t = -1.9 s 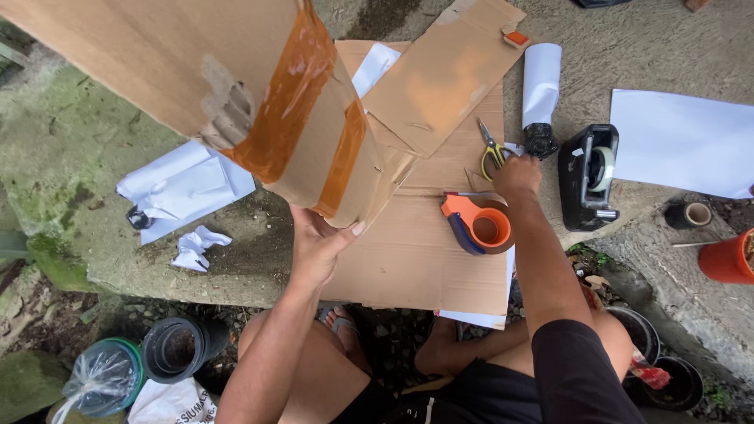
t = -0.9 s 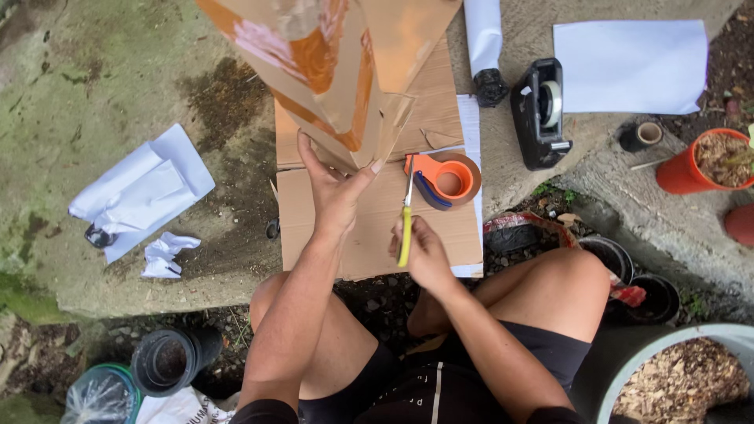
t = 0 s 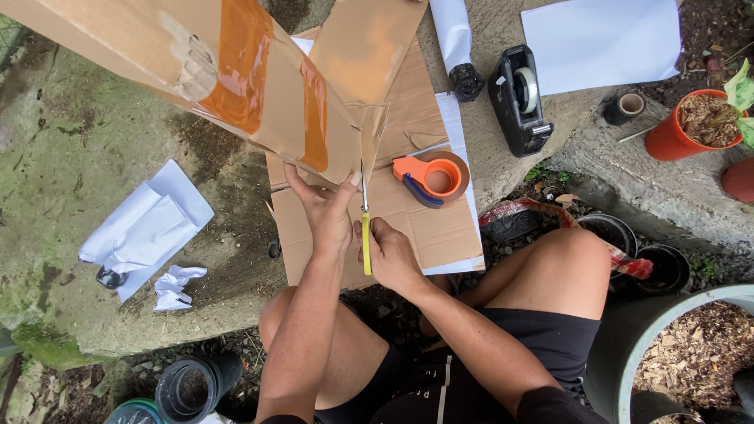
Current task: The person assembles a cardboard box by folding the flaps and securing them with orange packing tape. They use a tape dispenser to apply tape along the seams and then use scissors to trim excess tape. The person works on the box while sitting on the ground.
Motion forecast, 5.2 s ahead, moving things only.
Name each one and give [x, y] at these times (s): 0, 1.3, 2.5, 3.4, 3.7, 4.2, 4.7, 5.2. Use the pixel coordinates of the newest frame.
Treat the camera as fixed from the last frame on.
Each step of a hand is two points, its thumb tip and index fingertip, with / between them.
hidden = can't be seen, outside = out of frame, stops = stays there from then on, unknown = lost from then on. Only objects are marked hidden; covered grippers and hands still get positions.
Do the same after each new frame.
long cardboard box with orange tape: [218, 59] [217, 59] [219, 58] [220, 63] [231, 66] [217, 59] [204, 88] [188, 110]
yellow-handled scissors: [365, 220] [374, 209] [378, 205] [383, 203] [385, 204] [395, 250] [442, 157] [423, 158]
left hand: [356, 181]/[293, 158] [365, 192]/[302, 162] [367, 194]/[308, 166] [370, 200]/[315, 173] [374, 202]/[317, 169] [358, 202]/[301, 167] [348, 229]/[313, 182] [341, 247]/[315, 198]
right hand: [360, 226]/[365, 244] [365, 216]/[368, 232] [373, 208]/[366, 230] [374, 214]/[369, 220] [375, 217]/[374, 226] [384, 259]/[392, 265] [403, 178]/[418, 171] [387, 187]/[402, 174]

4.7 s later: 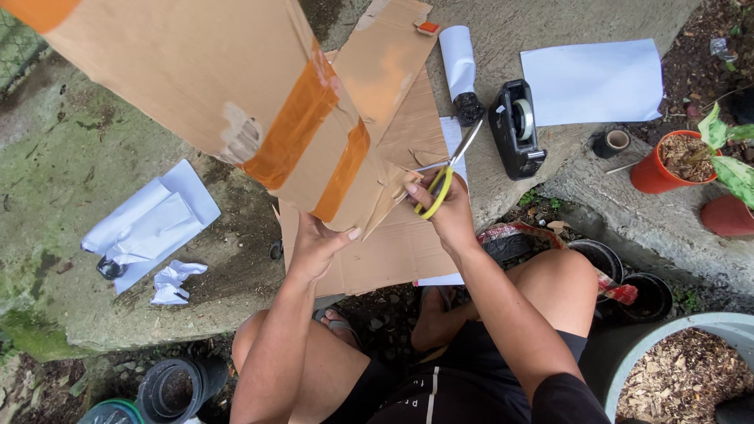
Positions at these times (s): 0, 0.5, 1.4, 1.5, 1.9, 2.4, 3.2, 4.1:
long cardboard box with orange tape: [230, 88] [213, 108] [205, 81] [204, 84] [212, 91] [216, 92] [256, 88] [228, 82]
yellow-handled scissors: [448, 170] [430, 169] [428, 236] [399, 271] [384, 239] [385, 228] [388, 216] [395, 201]
left hand: [354, 232]/[323, 185] [346, 249]/[324, 201] [349, 239]/[318, 191] [350, 238]/[325, 194] [358, 238]/[337, 200] [361, 237]/[337, 199] [375, 232]/[335, 189] [372, 233]/[336, 188]
right hand: [410, 187]/[424, 182] [394, 195]/[409, 183] [404, 245]/[410, 244] [391, 274]/[386, 278] [380, 236]/[367, 262] [382, 217]/[369, 248] [382, 209]/[372, 236] [387, 196]/[381, 222]

